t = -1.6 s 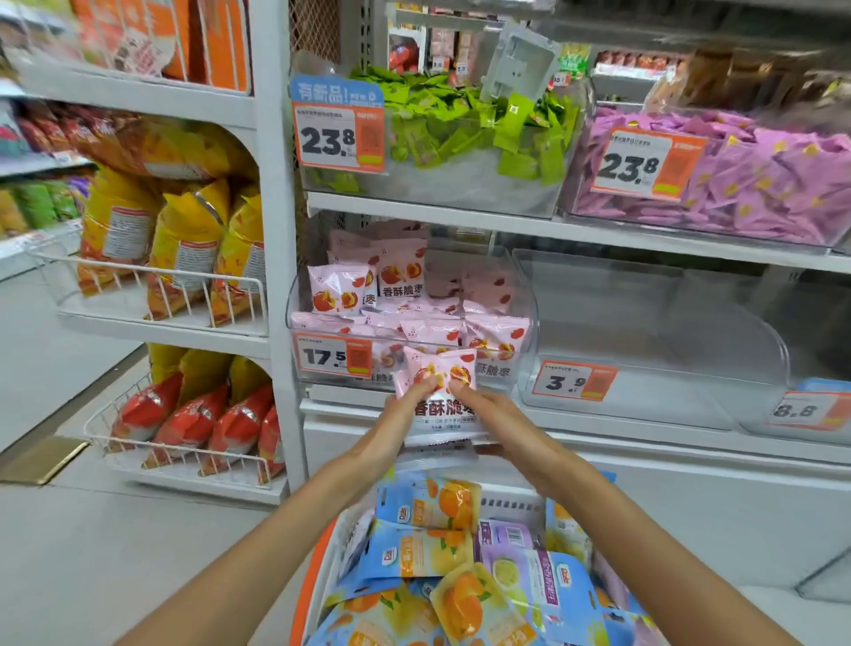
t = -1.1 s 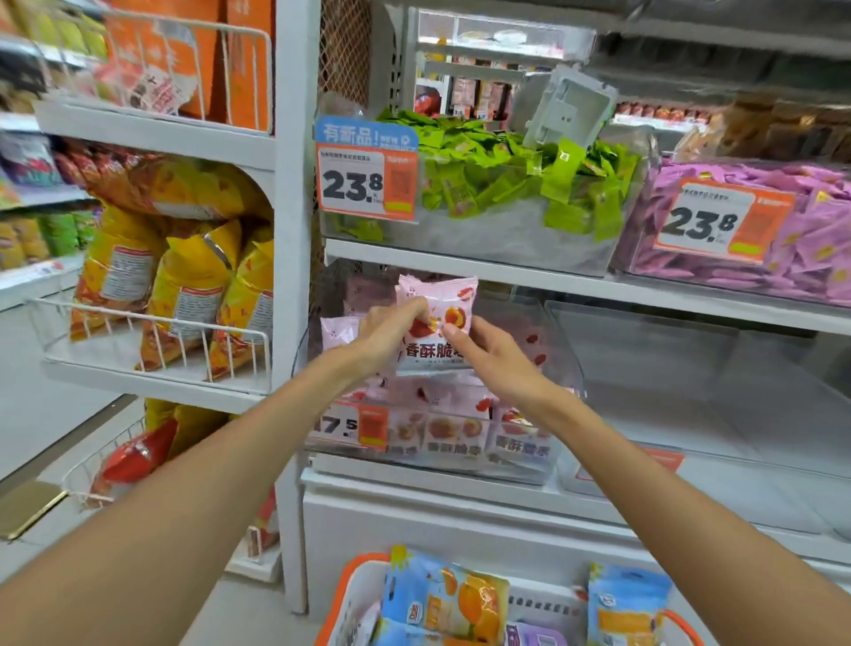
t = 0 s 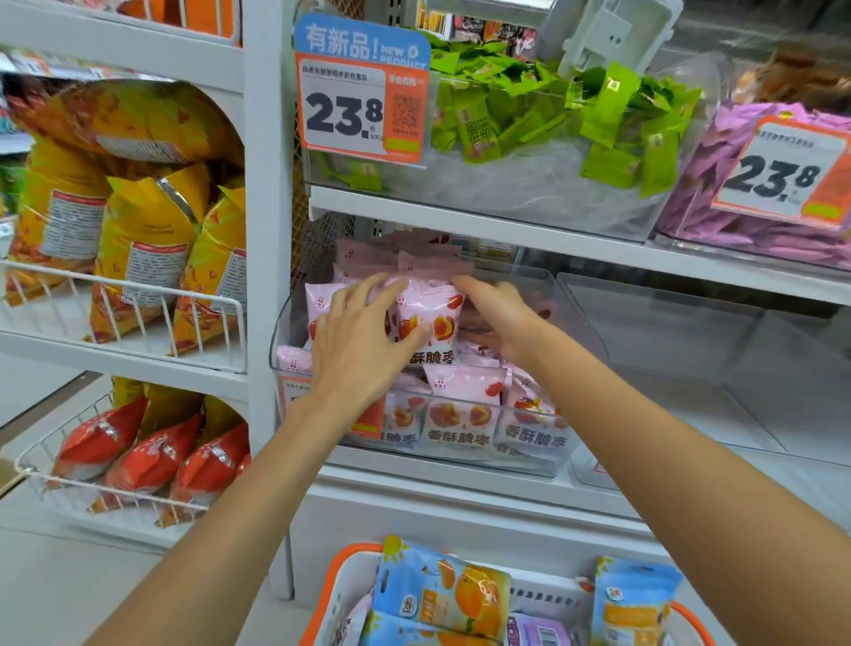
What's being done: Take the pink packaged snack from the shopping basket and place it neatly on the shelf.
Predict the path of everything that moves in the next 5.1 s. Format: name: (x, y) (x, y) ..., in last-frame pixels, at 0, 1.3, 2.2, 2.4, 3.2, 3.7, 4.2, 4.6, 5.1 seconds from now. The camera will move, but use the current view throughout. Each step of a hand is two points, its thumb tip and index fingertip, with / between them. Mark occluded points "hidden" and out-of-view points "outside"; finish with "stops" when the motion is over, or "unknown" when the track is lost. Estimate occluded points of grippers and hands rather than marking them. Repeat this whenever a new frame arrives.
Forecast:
pink jujube snack packet: (428, 321) (412, 331) (417, 318) (419, 323) (410, 308) stops
pink jujube snack packet: (323, 309) (323, 309) (339, 315) (339, 319) (347, 318) (330, 314) stops
pink jujube snack packet: (355, 621) (355, 621) (355, 621) (355, 621) (355, 621) (355, 621) (356, 621) (374, 589) outside
left hand: (426, 318)/(401, 270) (412, 325)/(381, 295) (325, 311)/(315, 295) (326, 311)/(318, 304) (336, 297)/(328, 296) (426, 606)/(424, 605) outside/(356, 644) outside outside/(314, 620)
right hand: (452, 278)/(459, 296) (443, 298)/(447, 301) (430, 316)/(443, 328) (429, 329)/(445, 349) (456, 327)/(463, 316) (572, 620)/(567, 633) outside outside outside

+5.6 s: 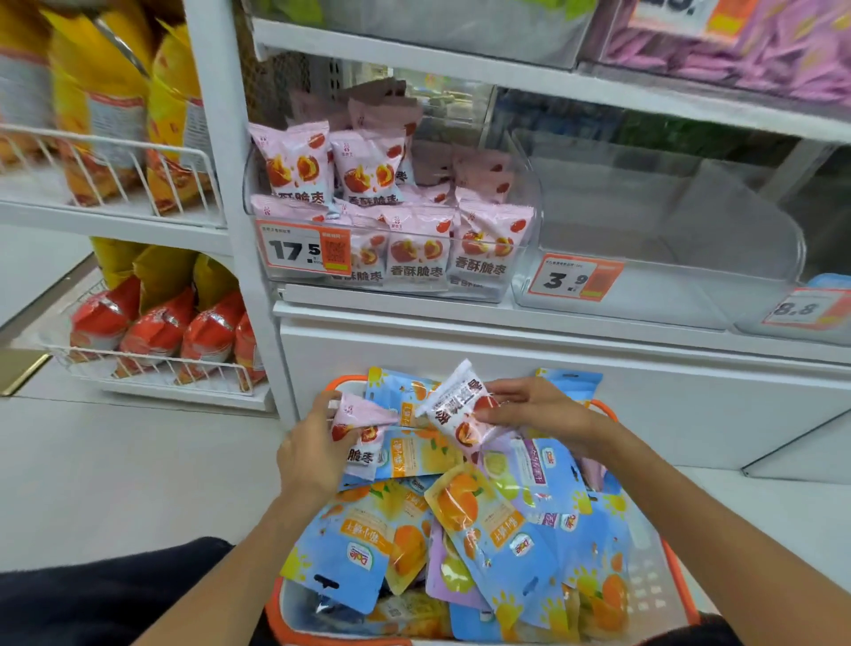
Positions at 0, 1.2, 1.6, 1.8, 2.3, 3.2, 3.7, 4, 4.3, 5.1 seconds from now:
pink jujube snack packet: (460, 408) (359, 165) (353, 180) (352, 167) (352, 151) (369, 199) (374, 204) (375, 204) (376, 203) (376, 195)
pink jujube snack packet: (360, 434) (299, 241) (301, 221) (321, 219) (430, 198) (446, 119) (433, 127) (438, 109) (431, 123) (432, 124)
left hand: (360, 426)/(341, 397) (307, 229)/(266, 208) (303, 210)/(264, 189) (326, 210)/(288, 191) (417, 165)/(385, 166) (406, 133)/(411, 110) (409, 136)/(414, 112) (409, 136)/(415, 110) (407, 136)/(411, 111) (419, 138)/(416, 91)
right hand: (478, 419)/(467, 399) (366, 179)/(373, 157) (361, 185)/(354, 148) (369, 150)/(382, 120) (423, 190)/(437, 184) (437, 102)/(462, 109) (438, 110)/(460, 117) (431, 132)/(450, 117) (428, 149)/(451, 127) (474, 179)/(458, 171)

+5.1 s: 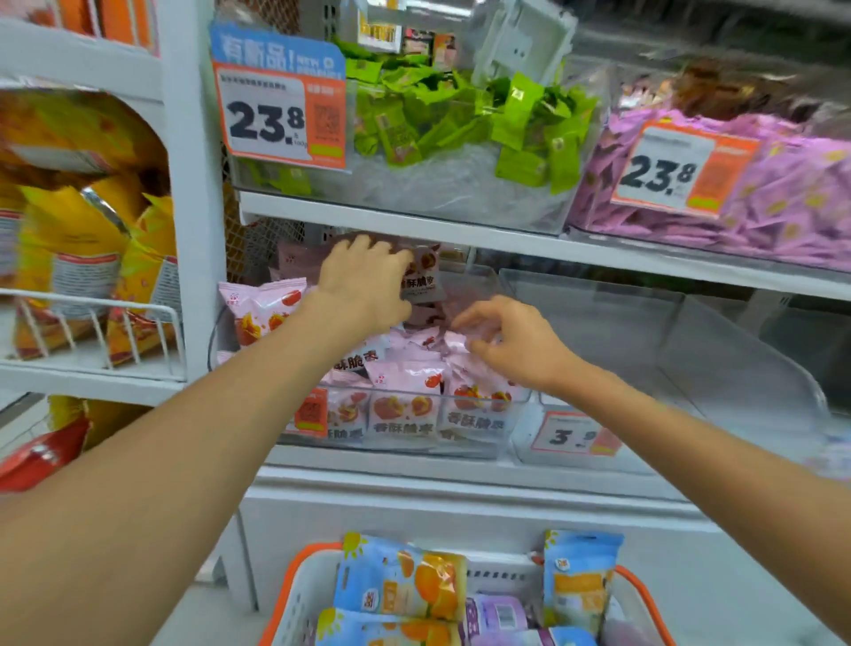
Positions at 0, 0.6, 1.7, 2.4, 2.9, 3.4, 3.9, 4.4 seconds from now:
pink jujube snack packet: (362, 352) (344, 333) stops
pink jujube snack packet: hidden hidden outside (482, 456) (447, 300) (425, 281) stops
left hand: (409, 297)/(405, 253) outside/(440, 638) outside/(484, 586) (473, 454)/(473, 452) (393, 321)/(394, 277) (386, 325)/(389, 294) (388, 324)/(393, 287) (399, 316)/(396, 264)
right hand: (467, 338)/(450, 328) outside (534, 613)/(547, 626) (489, 444)/(494, 428) (460, 277)/(473, 289) (405, 274)/(425, 277) (419, 285)/(433, 291) (443, 305)/(436, 301)

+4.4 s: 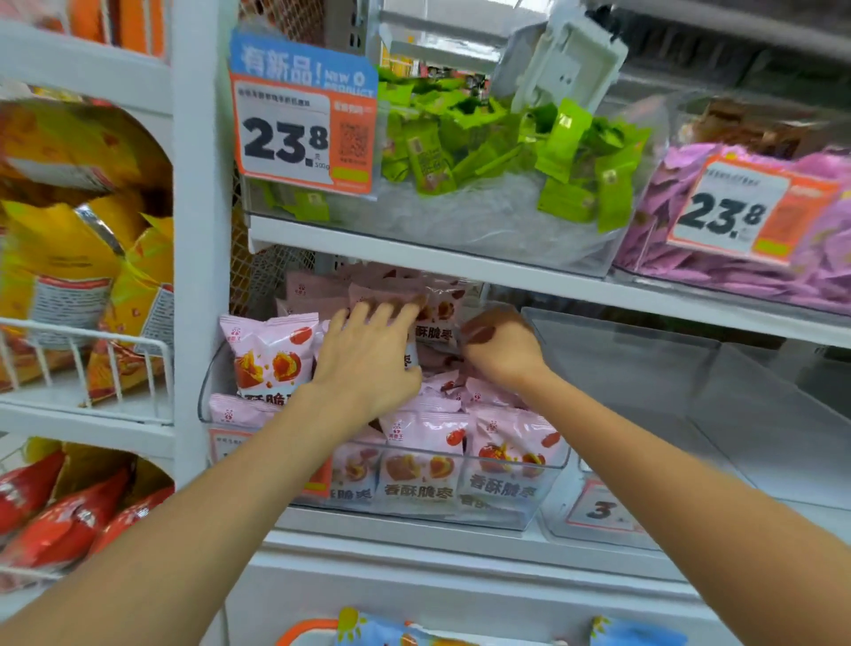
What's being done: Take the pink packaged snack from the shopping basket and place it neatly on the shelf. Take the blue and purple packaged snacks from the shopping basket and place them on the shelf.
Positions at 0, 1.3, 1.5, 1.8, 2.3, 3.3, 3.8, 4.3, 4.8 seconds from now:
white shopping basket with orange rim: (465, 638) (465, 638) (465, 638) (465, 638) (465, 638) outside outside outside outside
left hand: (418, 357)/(415, 297) outside outside outside outside outside outside outside outside
right hand: (464, 344)/(455, 339) outside outside outside outside outside outside outside outside

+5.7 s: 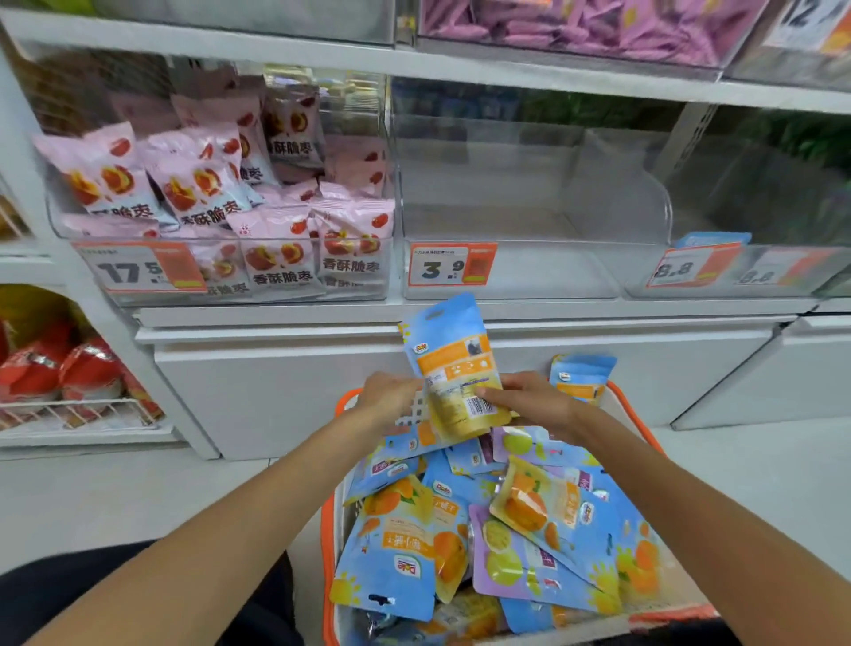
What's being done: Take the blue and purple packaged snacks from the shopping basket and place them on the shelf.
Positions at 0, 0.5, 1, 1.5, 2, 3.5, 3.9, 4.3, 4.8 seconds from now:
blue Dole orange snack pouch: (455, 368) (448, 370) (488, 383) (469, 382) (443, 400) (478, 431) (430, 438) (389, 406) (376, 401)
blue Dole orange snack pouch: (410, 434) hidden hidden hidden hidden hidden hidden (440, 434) (441, 427)
blue Dole orange snack pouch: (552, 513) (552, 513) (552, 513) (555, 512) (522, 518) hidden hidden hidden hidden
blue and purple Dole snack pouch: (543, 446) (543, 446) (543, 446) (543, 446) (543, 446) (543, 446) (508, 428) (538, 426) (566, 435)
left hand: (427, 374)/(421, 390) (474, 372)/(471, 378) (500, 383)/(494, 374) (473, 376)/(466, 367) (448, 395)/(435, 386) (479, 389)/(460, 393) (429, 389)/(435, 378) (385, 359)/(388, 353) (370, 353)/(377, 345)
right hand: (475, 392)/(466, 394) (496, 432)/(469, 392) (513, 356)/(508, 350) (531, 534)/(547, 474) (521, 507)/(557, 496) (500, 401)/(504, 405) (505, 443)/(510, 386) (511, 432)/(509, 418) (425, 462)/(415, 460)

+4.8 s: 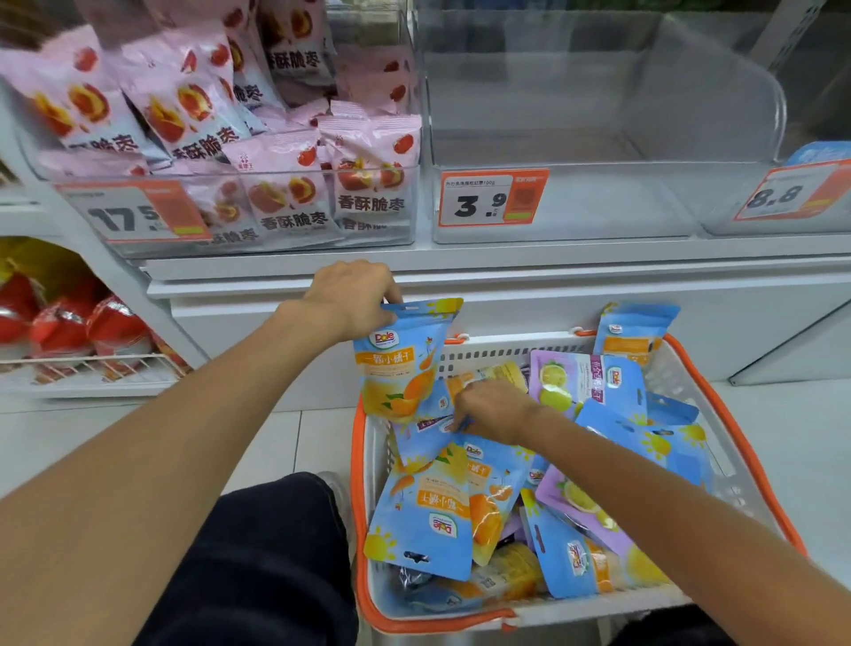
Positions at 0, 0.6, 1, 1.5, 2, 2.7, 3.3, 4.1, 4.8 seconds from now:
blue Dole orange snack pouch: (404, 358) (401, 365) (417, 376) (465, 339) (454, 333) (508, 317) (599, 198) (757, 171) (769, 190)
blue Dole orange snack pouch: (476, 385) (460, 389) (532, 369) (521, 342) (532, 342) (556, 338) (671, 207) (832, 213) outside
left hand: (396, 307)/(404, 297) (385, 313)/(397, 307) (421, 323)/(419, 332) (475, 272)/(489, 271) (491, 257)/(463, 278) (553, 195)/(547, 216) (637, 109)/(642, 121) (825, 75)/(803, 87) (809, 90)/(777, 110)
right hand: (458, 421)/(447, 419) (483, 384)/(471, 377) (567, 372)/(569, 386) (552, 338)/(546, 339) (562, 333)/(562, 336) (583, 312)/(563, 288) (723, 153)/(720, 169) outside outside

